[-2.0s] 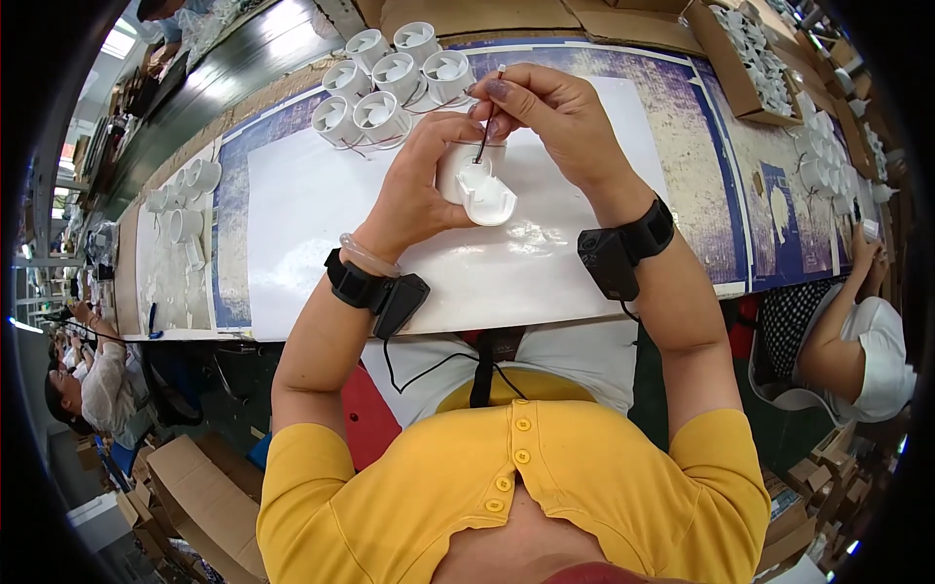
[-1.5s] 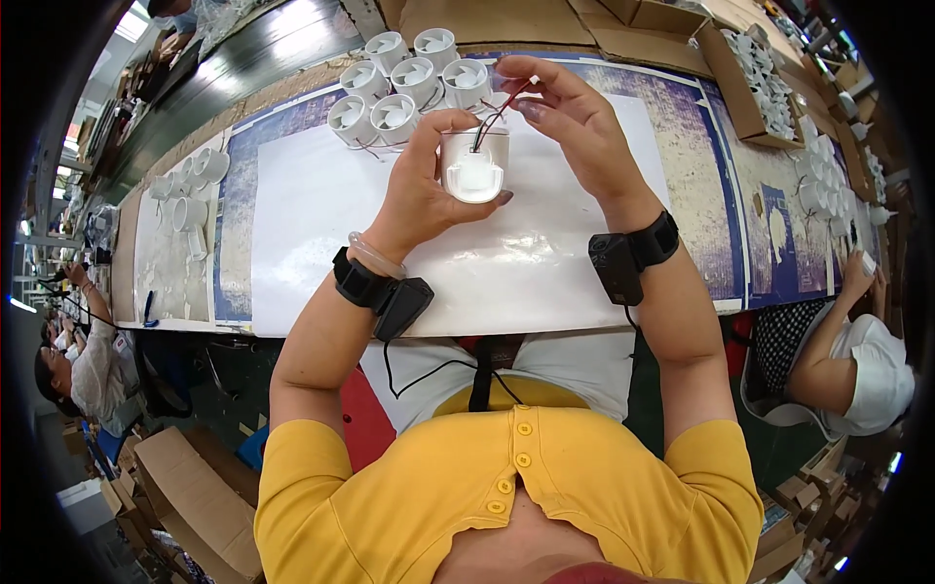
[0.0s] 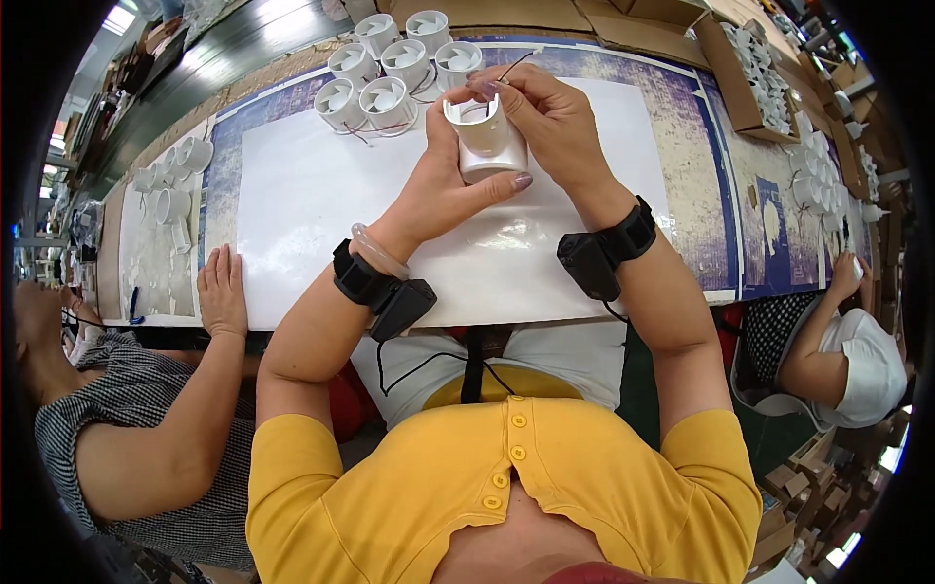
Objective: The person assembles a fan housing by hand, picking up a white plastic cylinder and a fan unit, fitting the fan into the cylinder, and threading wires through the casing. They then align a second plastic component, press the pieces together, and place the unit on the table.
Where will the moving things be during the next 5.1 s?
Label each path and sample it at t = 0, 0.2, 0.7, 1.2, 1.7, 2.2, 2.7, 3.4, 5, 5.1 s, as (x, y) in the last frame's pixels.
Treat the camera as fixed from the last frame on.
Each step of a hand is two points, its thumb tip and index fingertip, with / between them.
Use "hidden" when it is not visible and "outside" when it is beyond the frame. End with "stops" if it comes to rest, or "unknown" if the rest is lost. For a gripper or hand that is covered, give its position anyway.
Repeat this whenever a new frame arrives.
white fan housing with fitted fan and wires: (486, 140) (477, 136) (477, 147) (484, 155) (477, 153) (493, 163) (473, 132) (478, 132) (485, 119) (496, 115)
left hand: (521, 179)/(482, 97) (520, 177)/(468, 95) (530, 211)/(459, 104) (535, 207)/(462, 104) (538, 198)/(467, 96) (526, 189)/(453, 85) (517, 163)/(445, 80) (530, 131)/(476, 80) (515, 121)/(484, 72) (517, 123)/(485, 70)
right hand: (493, 90)/(476, 88) (507, 87)/(481, 75) (512, 106)/(488, 99) (532, 93)/(500, 105) (521, 92)/(500, 99) (480, 104)/(461, 120) (498, 79)/(473, 90) (531, 94)/(500, 90) (523, 73)/(484, 70) (530, 69)/(488, 66)

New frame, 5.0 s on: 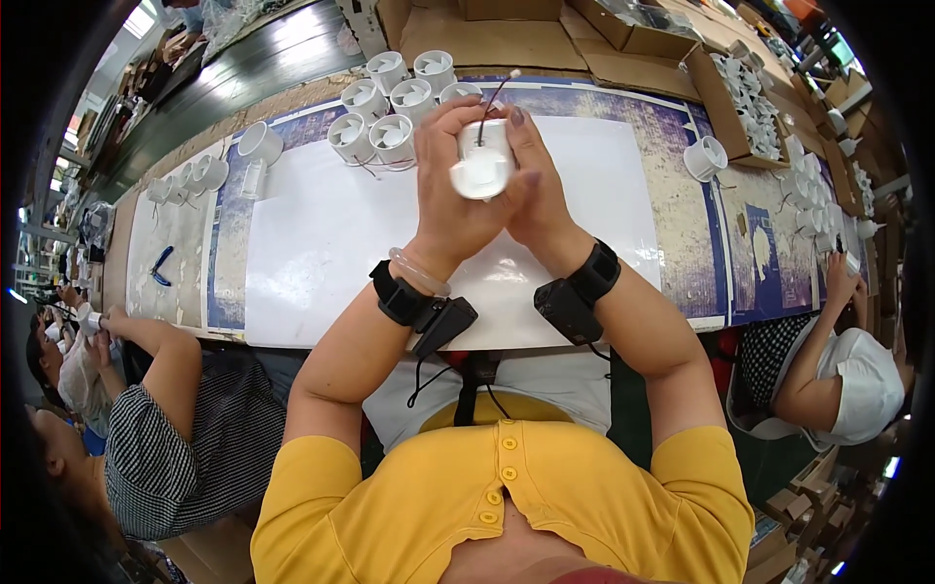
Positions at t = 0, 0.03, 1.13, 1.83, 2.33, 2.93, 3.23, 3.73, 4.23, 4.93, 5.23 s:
white fan housing with fitted fan and wires: (484, 158) (494, 154) (520, 140) (486, 151) (481, 156) (488, 128) (503, 143) (506, 149) (522, 133) (488, 158) (474, 170)
left hand: (510, 161)/(483, 115) (512, 162)/(484, 113) (529, 171)/(491, 109) (475, 150)/(473, 116) (462, 144)/(463, 120) (506, 162)/(456, 97) (521, 182)/(464, 110) (523, 187)/(466, 115) (519, 177)/(483, 113) (472, 148)/(474, 119) (446, 150)/(460, 132)
right hand: (520, 114)/(484, 111) (526, 111)/(488, 107) (557, 102)/(517, 91) (497, 153)/(490, 100) (478, 157)/(492, 107) (570, 93)/(558, 82) (539, 130)/(521, 95) (536, 131)/(520, 106) (599, 101)/(534, 92) (537, 124)/(503, 114) (509, 145)/(489, 127)

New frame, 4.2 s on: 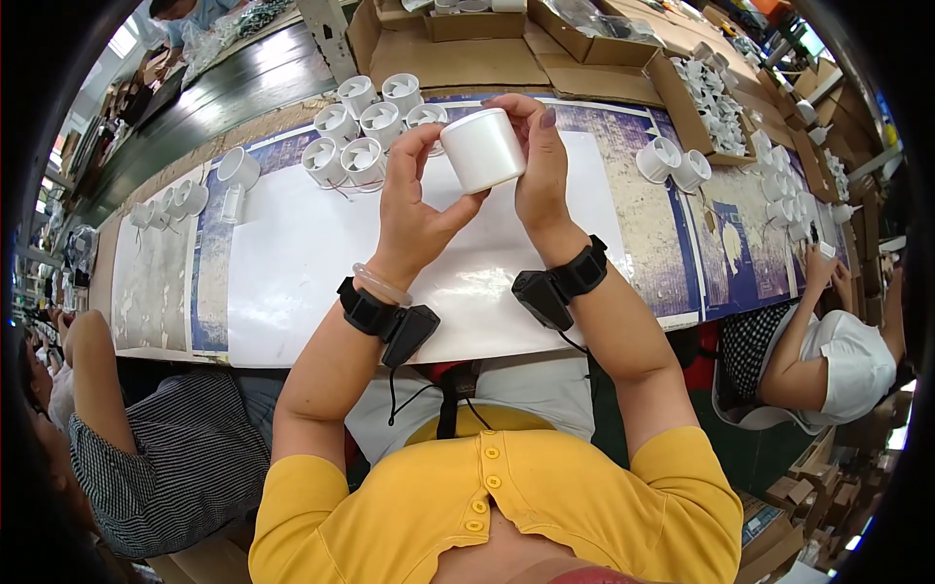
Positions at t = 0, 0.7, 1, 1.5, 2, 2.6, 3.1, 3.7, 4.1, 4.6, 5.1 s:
white fan housing with fitted fan and wires: (482, 149) (450, 175) (438, 186) (456, 139) (447, 163) (462, 163) (480, 176) (498, 164) (496, 162) (454, 178) (444, 174)
left hand: (482, 191)/(445, 133) (435, 166)/(436, 138) (410, 169)/(423, 152) (407, 151)/(402, 124) (411, 144)/(438, 117) (429, 154)/(424, 113) (439, 165)/(447, 137) (462, 170)/(464, 144) (454, 164)/(461, 140) (420, 156)/(428, 134) (407, 143)/(422, 120)
right hand: (553, 113)/(493, 109) (496, 139)/(464, 132) (470, 162)/(450, 146) (474, 132)/(472, 109) (494, 123)/(467, 116) (501, 118)/(466, 111) (509, 125)/(478, 120) (523, 123)/(494, 118) (524, 124)/(492, 121) (485, 141)/(464, 133) (469, 127)/(441, 116)

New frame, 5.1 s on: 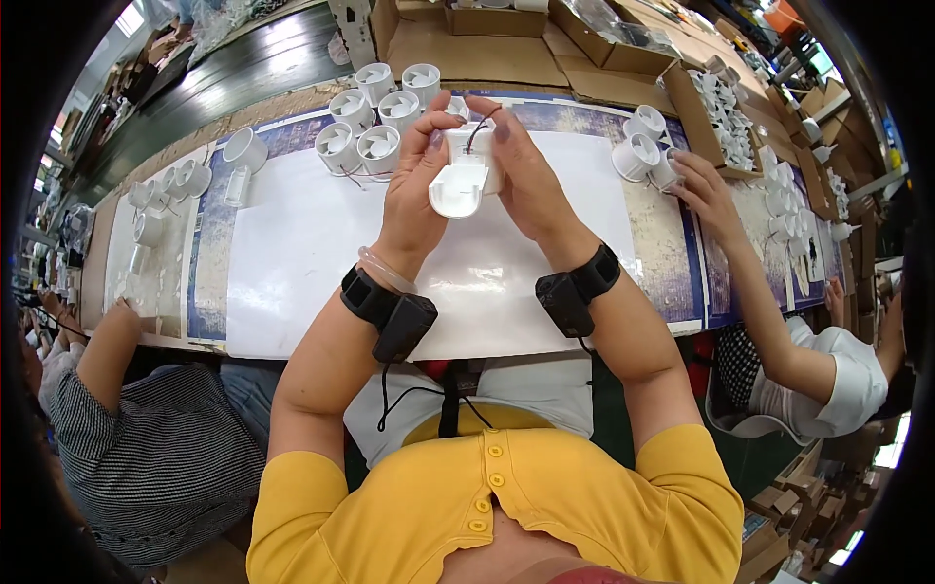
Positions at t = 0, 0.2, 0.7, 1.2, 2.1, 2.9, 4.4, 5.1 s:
white fan housing with fitted fan and wires: (467, 169) (489, 153) (510, 159) (308, 168) (189, 231) stops
white cylindrical housing with grille and handle: (244, 153) (244, 153) (244, 153) (244, 153) (246, 154) (461, 134) (449, 141) (448, 126)
left hand: (433, 135)/(449, 113) (428, 123)/(452, 105) (511, 207)/(498, 155) (332, 199)/(302, 175) (248, 174)/(207, 168) (446, 174)/(420, 107) (455, 180)/(440, 138) (454, 176)/(436, 118)
right hand: (497, 123)/(467, 110) (498, 146)/(492, 103) (502, 165)/(504, 117) (492, 151)/(501, 105) (487, 153)/(487, 121) (506, 140)/(493, 98) (497, 173)/(475, 149) (561, 124)/(568, 87)

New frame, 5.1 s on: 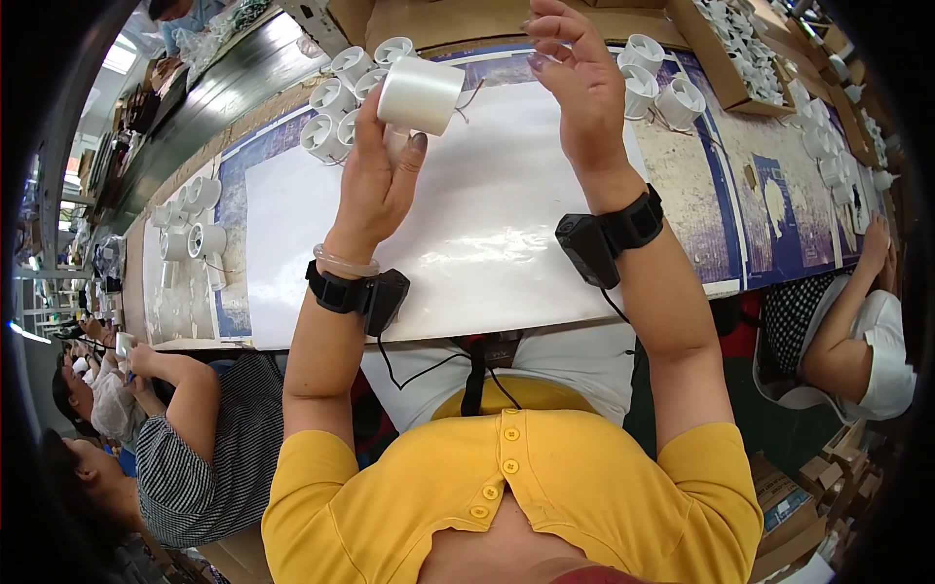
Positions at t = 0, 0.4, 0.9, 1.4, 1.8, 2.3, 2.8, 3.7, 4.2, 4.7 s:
white cylindrical housing with grille and handle: (419, 96) (482, 163) (477, 151) (304, 82) (298, 90) (326, 109) (328, 101) (351, 134) (343, 142) (351, 102)
white fan unit with wires: (679, 102) (679, 102) (679, 102) (679, 102) (679, 102) (606, 135) (550, 117) (471, 135) stops
white fan unit with wires: (640, 57) (640, 57) (640, 57) (640, 57) (640, 57) (551, 58) (508, 53) hidden hidden hidden
white fan unit with wires: (637, 91) (637, 91) (637, 91) (637, 91) (637, 91) (522, 81) (491, 87) (440, 83) stops
white fan unit with wires: hidden hidden (739, 142) (729, 136) (642, 78) (584, 92) (536, 78) (477, 79) stops
left hand: (434, 146)/(404, 91) (467, 185)/(469, 125) (451, 180)/(445, 125) (308, 120)/(330, 93) (290, 124)/(335, 97) (281, 125)/(341, 99) (298, 119)/(362, 100) (305, 112)/(366, 85) (320, 128)/(376, 97) (307, 120)/(382, 104)
right hand: (529, 69)/(525, 27) (527, 63)/(530, 24) (534, 56)/(527, 30) (748, 102)/(746, 96) (683, 61)/(684, 53) (602, 58)/(587, 41) (556, 154)/(554, 51) (568, 256)/(549, 202) (485, 332)/(440, 299) (485, 317)/(461, 315)

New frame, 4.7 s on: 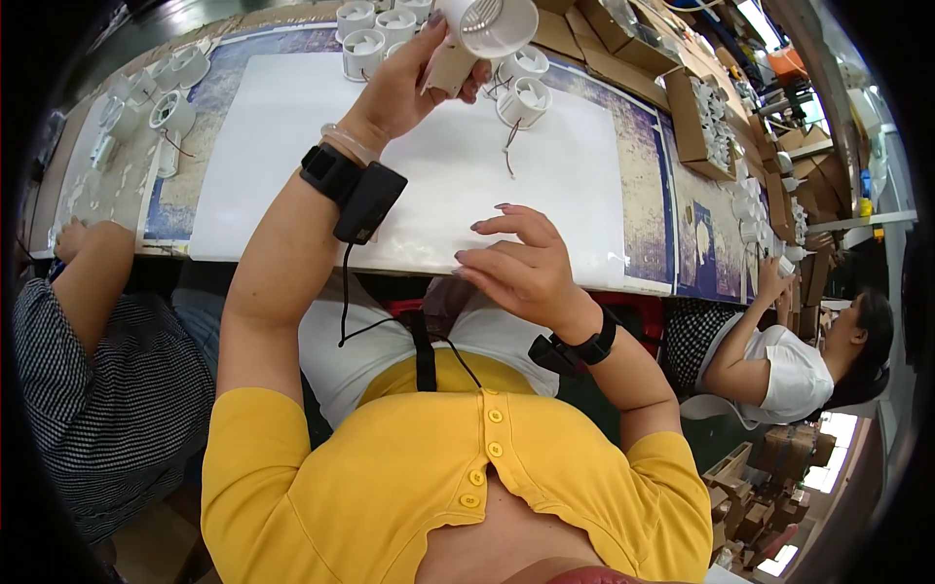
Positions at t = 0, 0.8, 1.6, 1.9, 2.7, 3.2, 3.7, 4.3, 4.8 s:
white cylindrical housing with grille and handle: (484, 26) (454, 40) (457, 54) (461, 54) (455, 48) stops
white fan unit with wires: (523, 102) (514, 102) (586, 57) (573, 57) (571, 58) (568, 59) (523, 70) stops
left hand: (423, 18)/(488, 44) (410, 22)/(478, 48) (420, 41)/(454, 38) (429, 39)/(457, 34) (429, 42)/(448, 37) (435, 46)/(446, 33) (437, 40)/(455, 45) (460, 79)/(449, 44) (453, 80)/(446, 42)
right hand: (480, 264)/(466, 254) (498, 114)/(523, 82) (582, 68)/(612, 44) (565, 71)/(596, 45) (559, 70)/(597, 46) (556, 71)/(596, 43) (518, 74)/(547, 56) (521, 94)/(528, 52) (517, 100)/(541, 44)

